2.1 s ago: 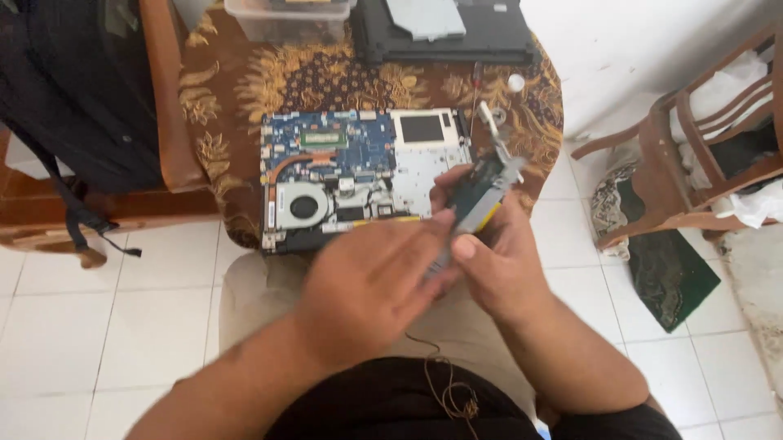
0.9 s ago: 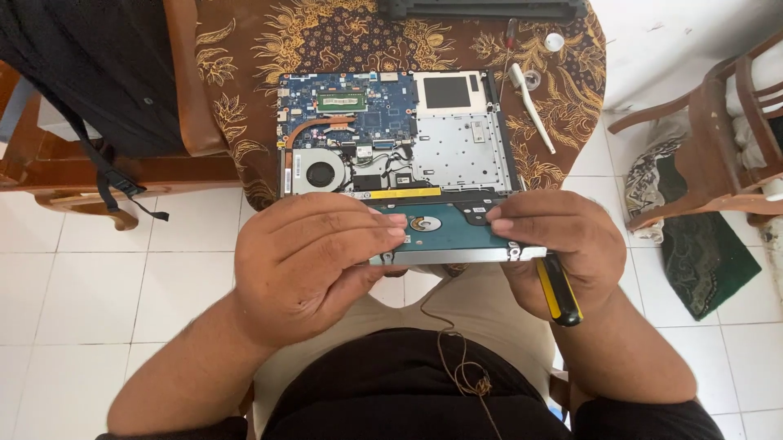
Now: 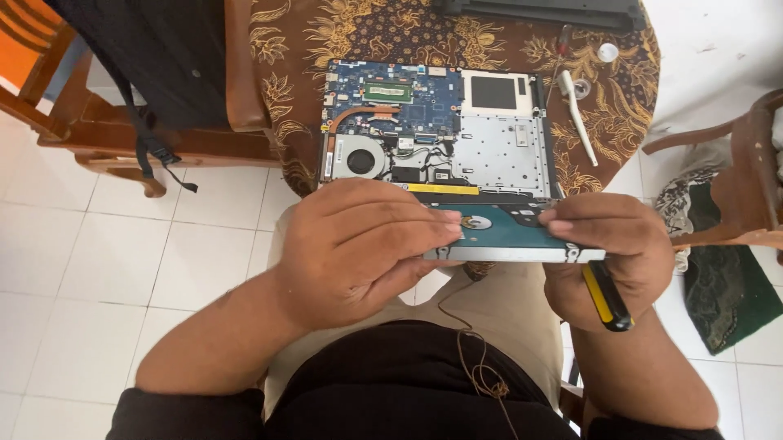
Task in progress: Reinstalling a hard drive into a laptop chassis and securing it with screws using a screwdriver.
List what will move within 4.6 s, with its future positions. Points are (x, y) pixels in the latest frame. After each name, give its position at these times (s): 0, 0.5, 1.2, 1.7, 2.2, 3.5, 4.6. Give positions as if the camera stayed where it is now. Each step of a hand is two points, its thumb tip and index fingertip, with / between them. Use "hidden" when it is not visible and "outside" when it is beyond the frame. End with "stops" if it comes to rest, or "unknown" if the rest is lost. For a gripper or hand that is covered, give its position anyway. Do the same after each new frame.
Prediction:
teal hard drive in metal bracket: (499, 231) (505, 212) (481, 213) (485, 235) (453, 236) (410, 196) (410, 192)
yellow and black screwdriver: (597, 284) (554, 314) (605, 250) (579, 278) (527, 264) (626, 34) (625, 49)
left hand: (455, 260)/(455, 234) (407, 213)/(432, 163) (431, 220)/(450, 201) (431, 226)/(458, 214) (434, 248)/(445, 226) (413, 172)/(434, 165) (414, 171)/(433, 173)
right hand: (558, 250)/(563, 230) (548, 249)/(551, 247) (548, 241)/(611, 176) (526, 245)/(536, 227) (480, 250)/(479, 223) (615, 50)/(612, 57) (610, 64)/(617, 71)

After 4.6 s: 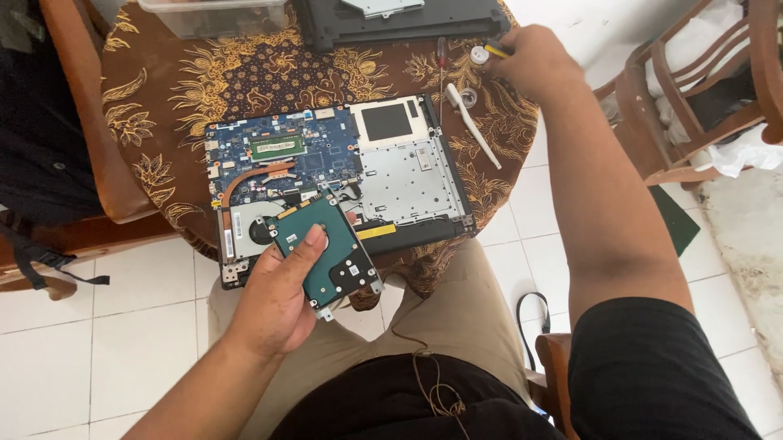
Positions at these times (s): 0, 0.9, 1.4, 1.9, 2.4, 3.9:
teal hard drive in metal bracket: (323, 251) (335, 250) (346, 265) (350, 269) (355, 274) (367, 326)
yellow and black screwdriver: (497, 50) (476, 93) (397, 251) (399, 267) (405, 275) (478, 171)
left hand: (320, 230)/(342, 222) (329, 230)/(301, 200) (347, 248)/(362, 238) (356, 255)/(368, 249) (361, 258)/(366, 262) (369, 326)/(381, 323)
right hand: (487, 66)/(496, 71) (458, 90)/(465, 97) (411, 245)/(368, 240) (402, 248)/(367, 252) (379, 267)/(371, 255) (473, 163)/(452, 153)

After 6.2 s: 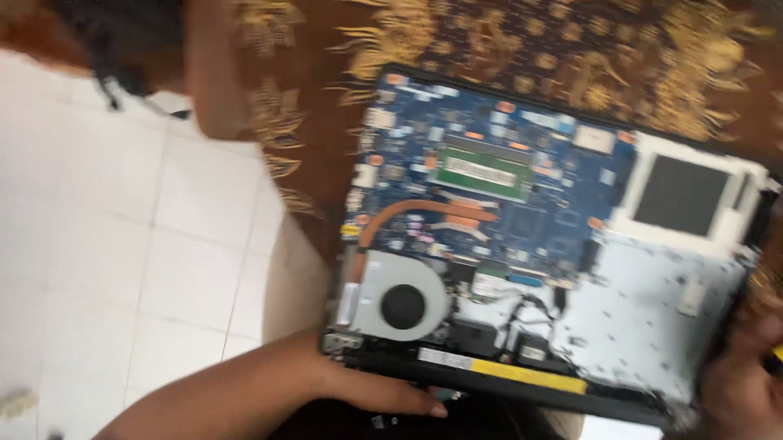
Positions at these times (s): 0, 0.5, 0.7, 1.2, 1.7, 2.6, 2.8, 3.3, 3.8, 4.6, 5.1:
teal hard drive in metal bracket: (422, 406) (439, 404) (439, 405) (437, 405) (437, 406) outside outside outside outside (362, 60) (362, 60)
yellow and black screwdriver: (777, 357) (775, 351) (777, 351) (777, 352) (775, 351) outside outside (775, 343) (769, 335) (741, 294) (719, 288)
left hand: (440, 410)/(432, 397) (457, 406)/(458, 385) (453, 407)/(453, 391) (453, 406)/(452, 391) (453, 408)/(453, 396) outside outside outside outside (361, 282)/(336, 233) (356, 278)/(349, 239)
right hand: (779, 314)/(748, 306) (772, 306)/(766, 301) (774, 308)/(765, 299) (777, 306)/(772, 305) (774, 307)/(768, 302) outside/(782, 310) outside outside/(782, 317) (771, 316)/(769, 310) (728, 302)/(735, 263) (717, 304)/(734, 262)

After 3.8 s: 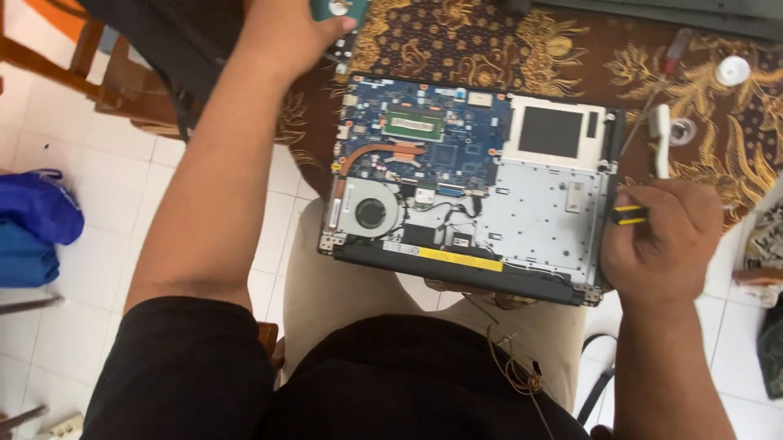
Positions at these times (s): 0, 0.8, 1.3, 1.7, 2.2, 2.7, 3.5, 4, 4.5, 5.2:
teal hard drive in metal bracket: (339, 17) (330, 49) stops
yellow and black screwdriver: (630, 214) (622, 200) (606, 198) (612, 194) (641, 201) (640, 196) (587, 297) (476, 196) (474, 198) (529, 212)
open laptop chassis with exposed motherboard: (471, 188) (467, 184) (458, 166) (458, 162) (483, 182) (481, 180) (488, 180) (488, 178) stops
left hand: (348, 17)/outside (334, 167)/(327, 160) (326, 148)/(324, 131) (322, 150)/(322, 123) (356, 174)/(349, 155) (347, 171)/(347, 160) (371, 181)/(342, 179) (362, 174)/(346, 160) (363, 175)/(345, 158) (376, 220)/(373, 200)
right hand: (627, 199)/(625, 195) (612, 205)/(617, 181) (603, 207)/(615, 180) (608, 204)/(619, 179) (636, 213)/(649, 184) (628, 201)/(635, 183) (557, 259)/(566, 230) (470, 202)/(489, 194) (468, 205)/(489, 194) (565, 216)/(579, 202)

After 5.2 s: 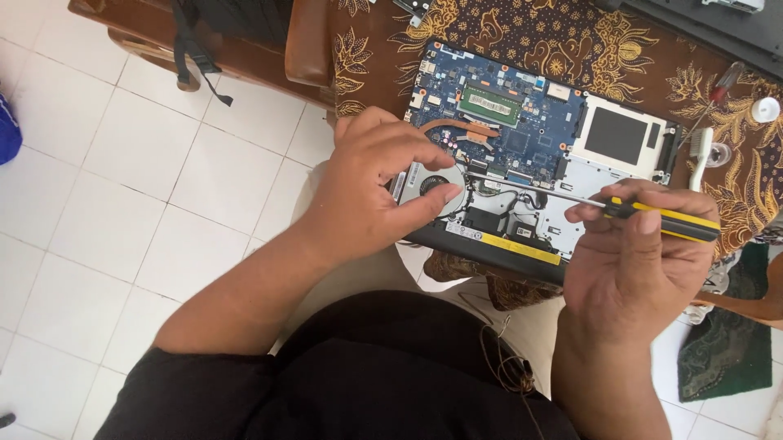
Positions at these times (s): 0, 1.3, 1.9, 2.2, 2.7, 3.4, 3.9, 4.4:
teal hard drive in metal bracket: (412, 7) (412, 7) (412, 7) (412, 7) outside outside (484, 237) (492, 300)
yellow and black screwdriver: (606, 205) (611, 221) (603, 211) (617, 209) (747, 224) outside outside outside
left hand: (459, 190)/(452, 170) (466, 200)/(460, 199) (464, 196)/(453, 205) (447, 193)/(454, 149) unknown
right hand: (651, 214)/(657, 203) (647, 224)/(707, 208) (641, 210)/(683, 201) (661, 207)/(699, 199) outside outside outside outside

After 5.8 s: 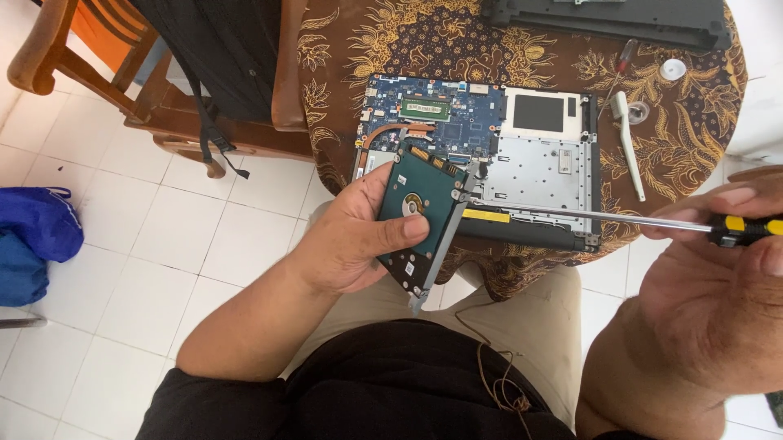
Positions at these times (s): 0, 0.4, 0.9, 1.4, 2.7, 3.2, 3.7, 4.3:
teal hard drive in metal bracket: (423, 219) (422, 216) (423, 215) (418, 209) (405, 201) (388, 188) stops
yellow and black screwdriver: (679, 225) (677, 219) (671, 213) (666, 223) (645, 180) (633, 188) (636, 178) (634, 181)
left hand: (423, 226)/(439, 178) (426, 217)/(436, 172) (428, 219)/(438, 169) (430, 211)/(430, 158) (421, 206)/(414, 152) (409, 195)/(395, 146) (410, 204)/(395, 150) (409, 203)/(395, 148)
right hand: (773, 250)/(732, 212) (773, 250)/(731, 212) (767, 249)/(728, 211) (755, 260)/(718, 217) (735, 195)/(736, 152) (717, 201)/(694, 181) (721, 188)/(683, 190) (742, 177)/(694, 168)

